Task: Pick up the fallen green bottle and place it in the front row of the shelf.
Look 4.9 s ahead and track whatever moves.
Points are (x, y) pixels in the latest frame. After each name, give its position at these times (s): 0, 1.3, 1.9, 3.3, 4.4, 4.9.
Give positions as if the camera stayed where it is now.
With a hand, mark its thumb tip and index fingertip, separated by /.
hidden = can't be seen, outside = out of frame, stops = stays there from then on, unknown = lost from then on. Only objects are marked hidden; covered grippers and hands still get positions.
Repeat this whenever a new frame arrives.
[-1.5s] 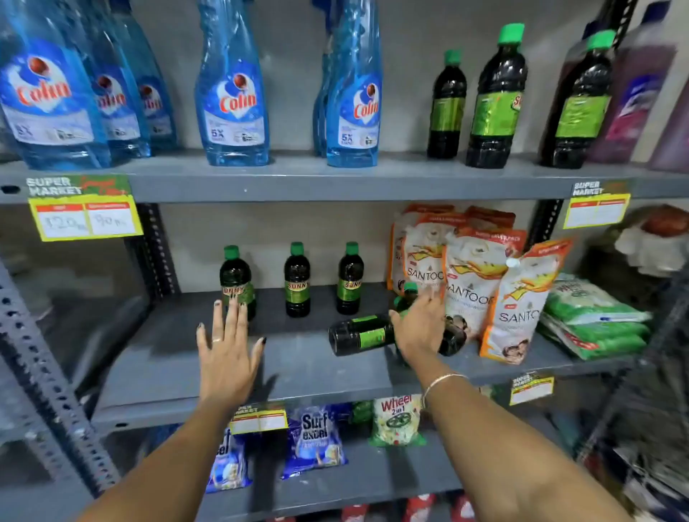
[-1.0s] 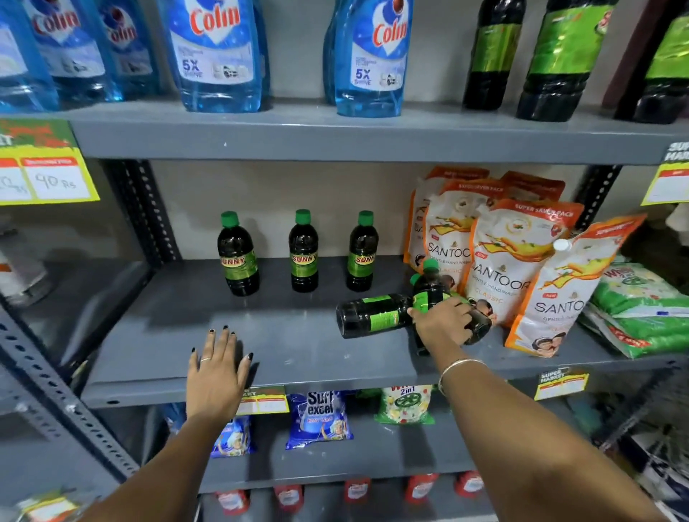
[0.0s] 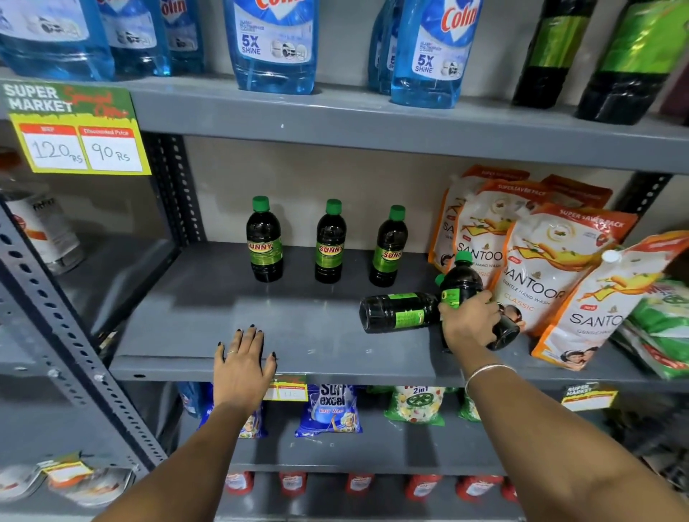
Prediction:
dark bottle with green cap and label: (460, 298) (258, 282) (262, 292) stops
left hand: (272, 350)/(259, 327) (224, 340)/(217, 316) (224, 341)/(217, 317) (223, 340)/(217, 316) (223, 341)/(218, 318) (222, 333)/(215, 315)
right hand: (441, 306)/(484, 299) (236, 294)/(280, 271) (241, 309)/(287, 281) (235, 314)/(271, 292) (232, 311)/(272, 296) (314, 306)/(332, 281)

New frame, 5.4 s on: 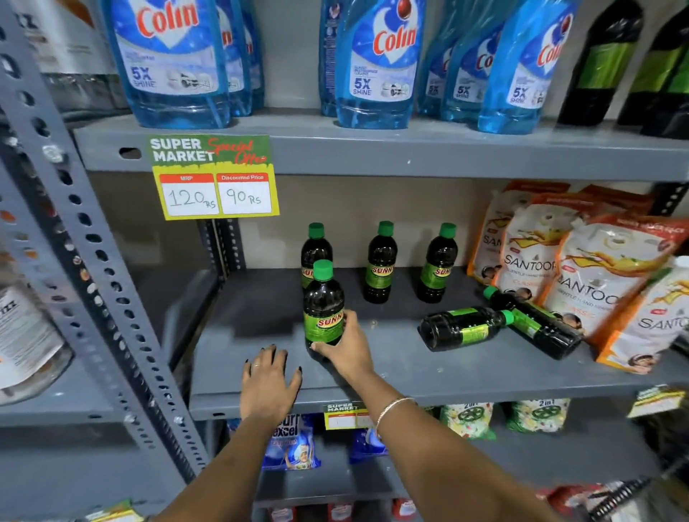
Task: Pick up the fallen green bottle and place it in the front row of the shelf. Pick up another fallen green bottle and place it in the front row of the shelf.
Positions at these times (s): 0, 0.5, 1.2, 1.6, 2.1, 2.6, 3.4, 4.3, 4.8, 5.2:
dark bottle with green cap and label: (464, 327) (464, 327) (463, 327) (446, 303) (405, 296) (407, 300) stops
right hand: (311, 347)/(336, 318) (340, 313)/(373, 295) (442, 309)/(470, 336) (427, 304)/(464, 311) (391, 317)/(425, 295) (391, 319)/(424, 301) (385, 328)/(419, 306) (381, 328)/(419, 312) stops

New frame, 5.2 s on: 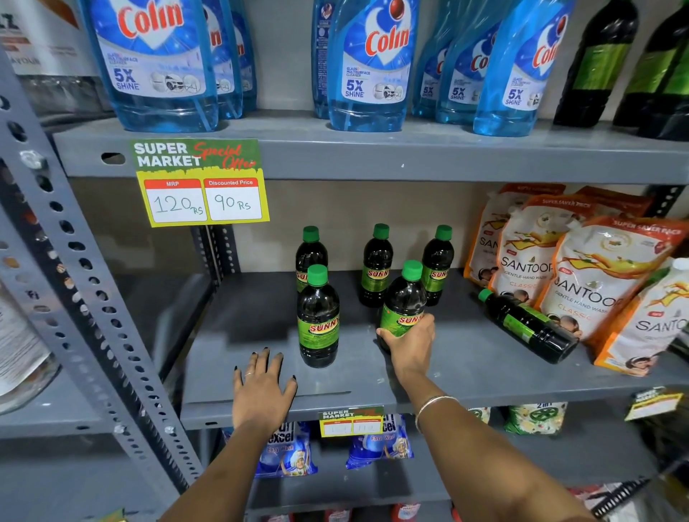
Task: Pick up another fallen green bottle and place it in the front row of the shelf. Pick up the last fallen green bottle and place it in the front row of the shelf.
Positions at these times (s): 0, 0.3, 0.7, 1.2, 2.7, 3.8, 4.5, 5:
dark bottle with green cap and label: (530, 326) (530, 326) (530, 326) (529, 322) (475, 305) (471, 307) (470, 305) (464, 305)
right hand: (378, 331)/(414, 319) (388, 326)/(430, 310) (477, 307)/(507, 302) (519, 316)/(528, 305) (448, 316)/(494, 304) (449, 334)/(481, 325) (446, 334)/(477, 323) (441, 335)/(470, 322)

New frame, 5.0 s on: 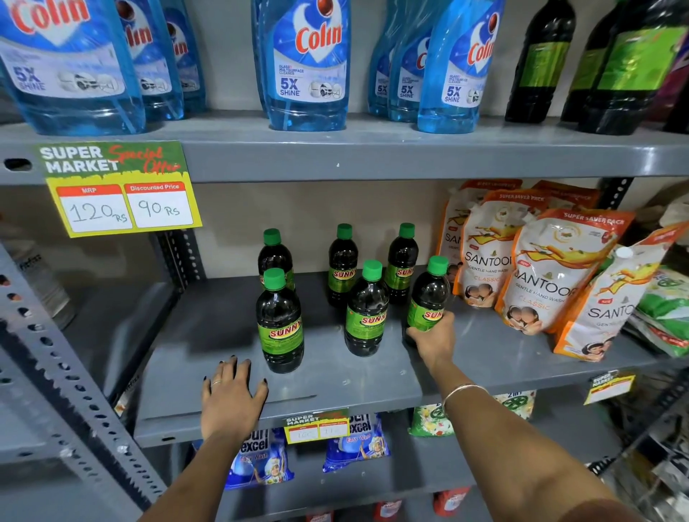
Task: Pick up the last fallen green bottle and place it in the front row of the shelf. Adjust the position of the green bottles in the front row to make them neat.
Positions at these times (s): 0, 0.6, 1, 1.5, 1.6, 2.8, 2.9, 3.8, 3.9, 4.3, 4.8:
dark bottle with green cap and label: (366, 310) (366, 310) (366, 310) (366, 310) (366, 308) (356, 312) (356, 313) (350, 312) (350, 311) (357, 310) (357, 309)
left hand: (264, 375)/(246, 355) (263, 376)/(246, 354) (262, 376)/(246, 353) (308, 351)/(263, 329) (314, 348)/(262, 328) (297, 355)/(248, 332) (311, 366)/(273, 342) (375, 340)/(342, 326) (375, 338)/(342, 327) (379, 339)/(349, 329) (379, 340)/(349, 327)
right hand: (406, 332)/(435, 317) (406, 330)/(444, 317) (403, 329)/(442, 317) (361, 354)/(394, 330) (344, 351)/(382, 326) (340, 357)/(370, 324) (358, 359)/(385, 328) (408, 334)/(429, 316) (414, 335)/(428, 314) (422, 338)/(427, 312) (421, 338)/(427, 310)

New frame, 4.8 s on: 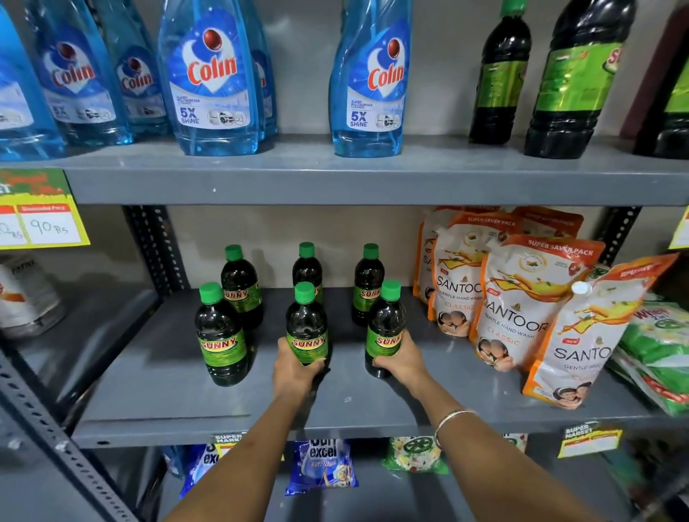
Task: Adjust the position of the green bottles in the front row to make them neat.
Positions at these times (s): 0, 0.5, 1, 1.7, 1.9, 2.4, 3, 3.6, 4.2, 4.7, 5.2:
dark bottle with green cap and label: (221, 337) (221, 337) (221, 337) (221, 337) (221, 337) (221, 337) (224, 334) (216, 355) (210, 360) stops
dark bottle with green cap and label: (307, 329) (308, 329) (307, 330) (310, 332) (310, 332) (310, 332) (310, 332) (310, 332) (310, 332) (311, 334) (306, 350)
left hand: (325, 363)/(297, 347) (324, 362)/(298, 347) (323, 363)/(298, 345) (288, 375)/(270, 363) (249, 388)/(240, 382) (166, 383)/(155, 369) (179, 381)/(171, 362) (178, 382)/(171, 365) (191, 379)/(183, 363) stops
right hand: (372, 364)/(385, 335) (374, 364)/(388, 339) (373, 364)/(387, 339) (368, 362)/(405, 340) (349, 373)/(389, 362) (217, 372)/(257, 349) (200, 358)/(238, 337) (188, 380)/(229, 360) (279, 359)/(331, 356) (285, 349)/(322, 339) (274, 363)/(318, 350)

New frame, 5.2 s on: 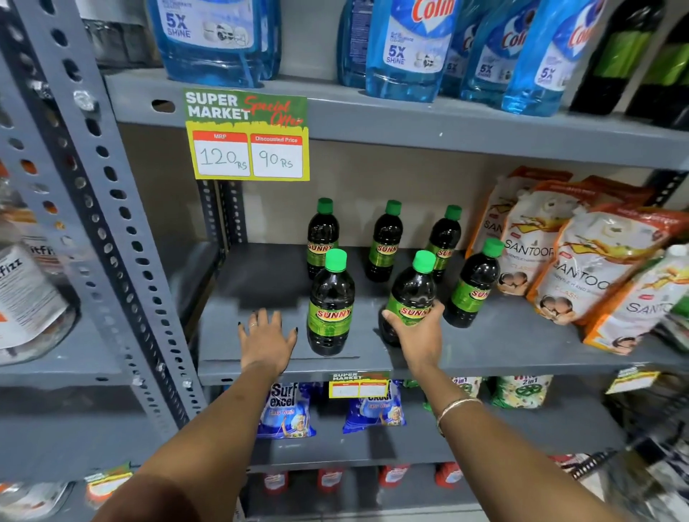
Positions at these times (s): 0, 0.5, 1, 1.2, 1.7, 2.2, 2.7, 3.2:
dark bottle with green cap and label: (473, 285) (473, 285) (473, 285) (473, 285) (473, 285) (475, 284) (486, 304) (488, 307)
right hand: (386, 310)/(422, 301) (384, 319)/(417, 301) (389, 321)/(423, 307) (389, 320)/(425, 306) (450, 306)/(495, 308) (451, 307)/(477, 301) (462, 329)/(488, 316) (461, 332)/(489, 321)

